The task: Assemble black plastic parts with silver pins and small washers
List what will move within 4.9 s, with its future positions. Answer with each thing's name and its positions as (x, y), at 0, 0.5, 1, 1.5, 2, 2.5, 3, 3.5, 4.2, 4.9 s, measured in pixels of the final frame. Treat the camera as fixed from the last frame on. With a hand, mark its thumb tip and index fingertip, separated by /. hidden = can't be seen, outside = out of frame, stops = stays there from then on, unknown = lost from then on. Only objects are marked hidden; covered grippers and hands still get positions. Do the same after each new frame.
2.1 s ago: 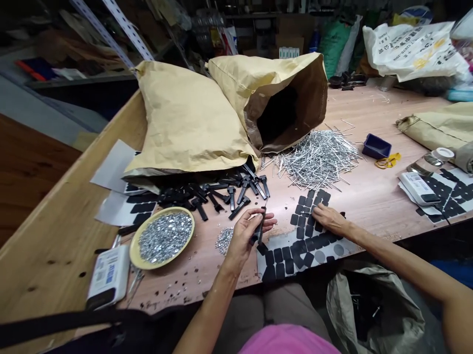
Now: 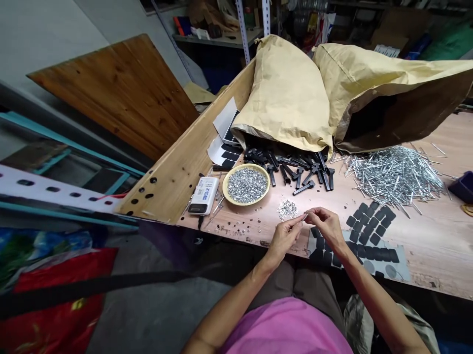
black plastic part with silver pin: (299, 225) (309, 229) (318, 238) (319, 237) (321, 238) (324, 240) (328, 243) (328, 240) (330, 232) (310, 227)
left hand: (306, 221)/(307, 213) (314, 232)/(314, 223) (322, 244)/(323, 234) (318, 238)/(322, 237) (319, 237)/(325, 234) (323, 241)/(328, 237) (327, 244)/(334, 242) (324, 242)/(326, 239) (333, 232)/(336, 233) (319, 225)/(318, 226)
right hand: (306, 212)/(306, 216) (317, 227)/(316, 227) (329, 237)/(320, 234) (331, 235)/(322, 233) (334, 234)/(327, 235) (337, 241)/(329, 239) (341, 245)/(334, 247) (338, 237)/(336, 248) (347, 227)/(336, 217) (327, 236)/(322, 236)

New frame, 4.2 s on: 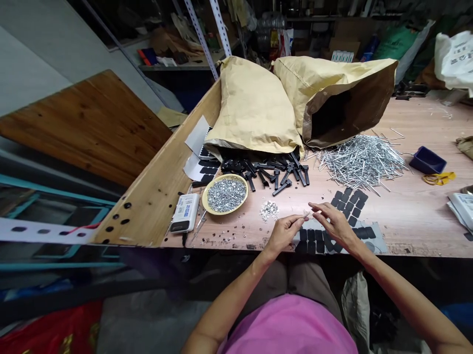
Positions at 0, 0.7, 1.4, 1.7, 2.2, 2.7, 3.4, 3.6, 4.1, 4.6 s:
black plastic part with silver pin: (303, 219) (288, 219) (303, 223) (306, 223) (308, 232) (308, 226) (311, 225) (311, 224) stops
left hand: (304, 218)/(310, 219) (294, 215)/(296, 217) (308, 221)/(311, 219) (310, 223)/(311, 216) (315, 233)/(319, 233) (309, 227)/(317, 225) (312, 226)/(317, 229) (314, 223)/(320, 227) (309, 225)/(317, 222) (309, 222)/(315, 220)
right hand: (314, 211)/(307, 205) (309, 226)/(305, 227) (308, 215)/(313, 214) (314, 223)/(308, 222) (319, 231)/(311, 229) (318, 223)/(309, 222) (320, 225)/(312, 224) (322, 221)/(313, 221) (316, 221)/(313, 224) (315, 207)/(324, 233)

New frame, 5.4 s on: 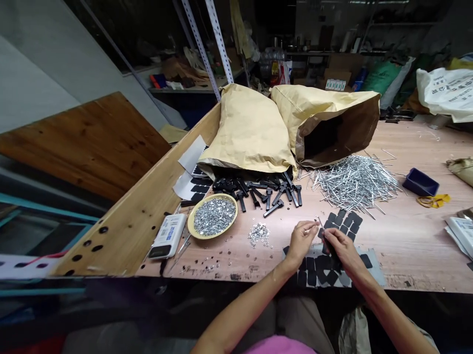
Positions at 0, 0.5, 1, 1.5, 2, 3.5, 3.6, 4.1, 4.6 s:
black plastic part with silver pin: (325, 239) (384, 232) (381, 235) (371, 247) hidden hidden hidden hidden hidden
bunch of black plastic parts: hidden hidden hidden hidden (279, 208) (292, 202) (291, 204) (278, 198) (267, 200)
left hand: (316, 225)/(319, 223) (293, 218)/(296, 214) (283, 211)/(285, 207) (273, 214)/(272, 207) (279, 212)/(279, 208) (293, 211)/(285, 198) (293, 214)/(291, 202) (285, 209)/(288, 200) (279, 197)/(279, 195)
right hand: (323, 229)/(322, 236) (352, 224)/(350, 228) (348, 230)/(343, 236) (344, 235)/(344, 241) (376, 268)/(372, 272) (294, 213)/(295, 213) (291, 214)/(294, 213) (280, 208)/(282, 203) (289, 193)/(290, 195)

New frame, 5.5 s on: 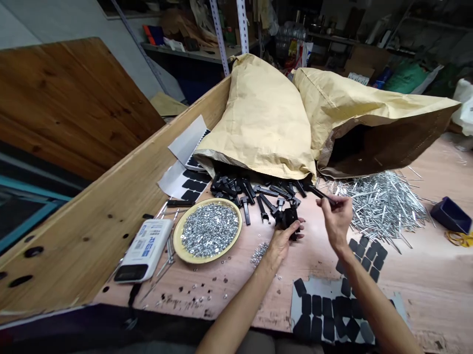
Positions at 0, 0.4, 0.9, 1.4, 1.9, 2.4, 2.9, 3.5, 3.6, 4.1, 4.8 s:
bunch of black plastic parts: (287, 219) (300, 232) (310, 241) (327, 258) (320, 253) (322, 253) (325, 257) (309, 237) (310, 236) (323, 251) (308, 235)
silver pin: hidden hidden hidden hidden (349, 225) (352, 248) hidden hidden hidden hidden hidden
silver pin: hidden hidden hidden hidden hidden hidden hidden (337, 196) (334, 214) (343, 247) hidden
left hand: (301, 221)/(299, 219) (319, 241)/(314, 234) (324, 251)/(315, 240) (341, 267)/(328, 254) (329, 257)/(320, 248) (320, 254)/(329, 248) (340, 267)/(328, 255) (317, 248)/(315, 233) (320, 248)/(317, 232) (330, 269)/(329, 250) (319, 251)/(315, 239)
right hand: (321, 198)/(326, 191) (329, 236)/(321, 230) (356, 225)/(358, 214) (367, 243)/(355, 238) (355, 230)/(346, 228) (365, 246)/(358, 248) (348, 205)/(343, 207) (343, 198)/(334, 197) (343, 217)/(333, 216) (347, 274)/(339, 271) (341, 196)/(335, 200)

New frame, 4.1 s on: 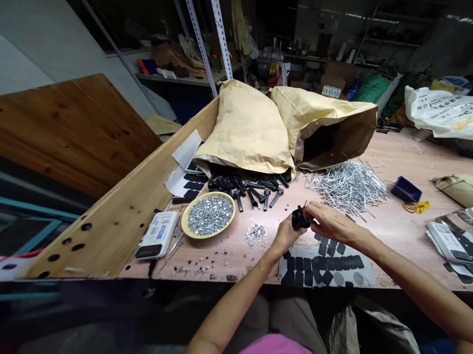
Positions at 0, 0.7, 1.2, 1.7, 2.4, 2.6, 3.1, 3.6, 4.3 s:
bunch of black plastic parts: (299, 218) (287, 209) (299, 217) (301, 217) (308, 207) (307, 205) (304, 204) (309, 203) (323, 209)
left hand: (305, 230)/(304, 217) (296, 218)/(293, 211) (295, 224)/(297, 216) (305, 226)/(305, 215) (307, 214)/(301, 197) (308, 211)/(308, 210) (305, 199)/(300, 199) (304, 198)/(304, 196) (299, 197)/(293, 211)
right hand: (309, 221)/(304, 221) (315, 181)/(311, 185) (306, 203)/(305, 209) (296, 206)/(293, 201) (303, 203)/(302, 205) (306, 202)/(305, 203) (297, 205)/(297, 205) (298, 207)/(299, 201) (311, 209)/(313, 206)

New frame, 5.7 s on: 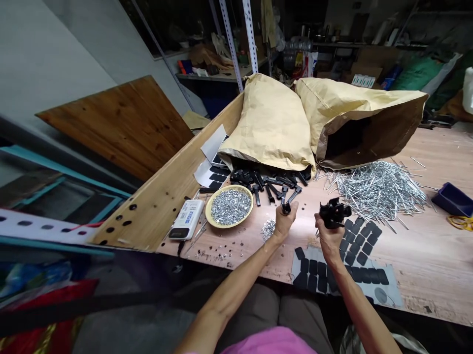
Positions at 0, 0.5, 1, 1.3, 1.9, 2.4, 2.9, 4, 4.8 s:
bunch of black plastic parts: (334, 213) (322, 210) (313, 202) (310, 208) stops
black plastic part with silver pin: (286, 207) (302, 207) (278, 203) (276, 218) (278, 266) (252, 283) (280, 252) (288, 251) (297, 249)
left hand: (306, 203)/(294, 221) (317, 206)/(318, 203) (290, 193)/(292, 202) (279, 195)/(285, 204) (273, 267)/(279, 267) (269, 252)/(275, 246) (286, 253)/(291, 246) (292, 255)/(296, 243) (300, 252)/(307, 246)
right hand: (315, 214)/(322, 211) (308, 214)/(309, 211) (309, 207)/(320, 200) (298, 234)/(297, 223) (286, 253)/(282, 250) (283, 243)/(282, 246) (287, 242)/(295, 241) (299, 250)/(293, 248) (306, 245)/(302, 244)

